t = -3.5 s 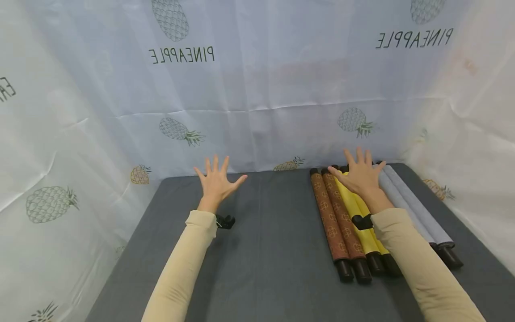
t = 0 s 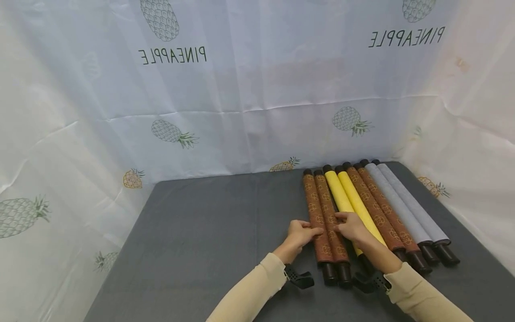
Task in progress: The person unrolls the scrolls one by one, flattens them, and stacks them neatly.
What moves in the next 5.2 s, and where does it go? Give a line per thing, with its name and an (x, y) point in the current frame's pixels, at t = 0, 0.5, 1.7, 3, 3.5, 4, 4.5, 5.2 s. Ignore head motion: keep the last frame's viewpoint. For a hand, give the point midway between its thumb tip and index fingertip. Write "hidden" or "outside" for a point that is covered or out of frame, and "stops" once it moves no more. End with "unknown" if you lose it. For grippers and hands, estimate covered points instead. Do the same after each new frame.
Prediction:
brown patterned scroll: (323, 222) (314, 222) (291, 221) stops
left hand: (320, 230) (309, 230) (286, 229) (279, 221) (277, 220) (278, 222) (274, 223) (271, 224)
right hand: (337, 223) (327, 225) (303, 224) (303, 223) (301, 221) (304, 220) (308, 221) (311, 221)

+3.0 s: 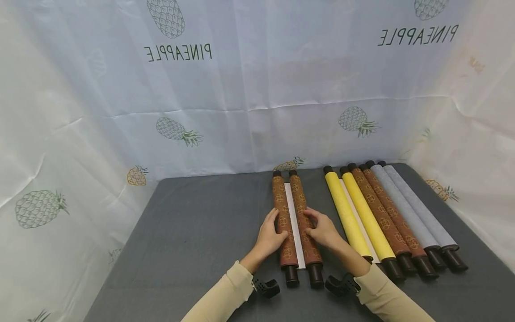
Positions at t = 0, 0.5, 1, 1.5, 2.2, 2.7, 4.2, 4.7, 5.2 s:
left hand: (283, 222) (280, 221) (281, 223) (278, 223) (274, 224) (269, 225) (266, 228) stops
right hand: (306, 224) (305, 222) (307, 221) (312, 222) (315, 222) (314, 227) (319, 228) stops

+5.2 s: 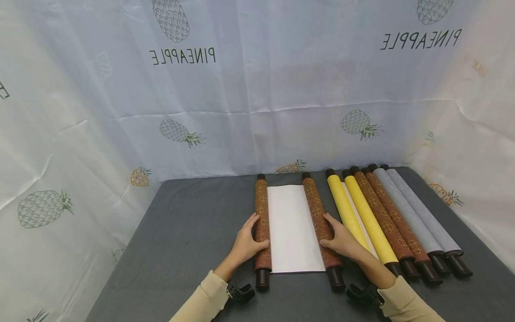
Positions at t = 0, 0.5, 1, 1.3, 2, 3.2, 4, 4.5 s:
left hand: (263, 230) (260, 230) (257, 229) (256, 229) (256, 230) (248, 230) (245, 228) (242, 228)

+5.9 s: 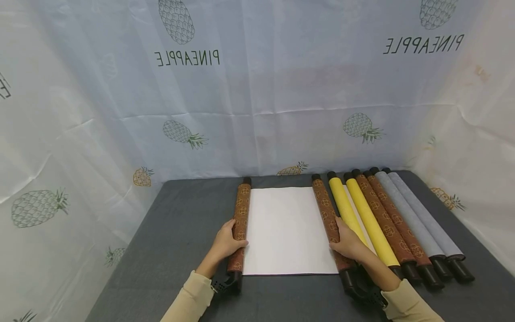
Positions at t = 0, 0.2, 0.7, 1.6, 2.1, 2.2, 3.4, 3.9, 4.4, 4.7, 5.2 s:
brown patterned scroll: (286, 228) (285, 228) (282, 228) (280, 228) (279, 228) (277, 227) (267, 224) (268, 224) (268, 225) (267, 225) (259, 223)
left hand: (239, 232) (236, 234) (232, 233) (227, 230) (224, 232) (222, 231) (206, 227) (205, 222) (205, 229) (201, 231) (192, 231)
right hand: (335, 232) (335, 232) (335, 232) (337, 230) (337, 229) (335, 229) (326, 227) (322, 228) (322, 232) (324, 230) (321, 227)

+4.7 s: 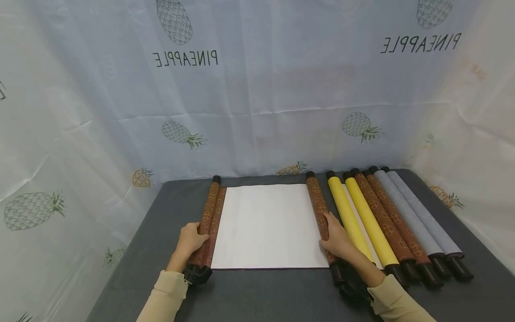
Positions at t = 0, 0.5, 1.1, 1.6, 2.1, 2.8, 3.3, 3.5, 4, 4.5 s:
brown patterned scroll: (266, 224) (259, 223) (255, 224) (254, 223) (253, 224) (249, 224) stops
left hand: (200, 232) (191, 231) (185, 232) (183, 232) (179, 233) (173, 233) stops

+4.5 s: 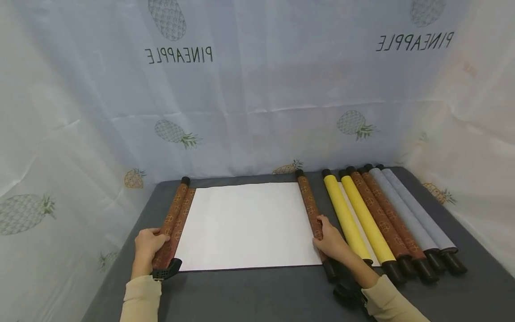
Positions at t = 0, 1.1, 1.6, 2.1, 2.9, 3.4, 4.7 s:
right hand: (319, 231) (323, 227) (323, 229) (325, 229) (331, 226) (331, 228) (369, 216)

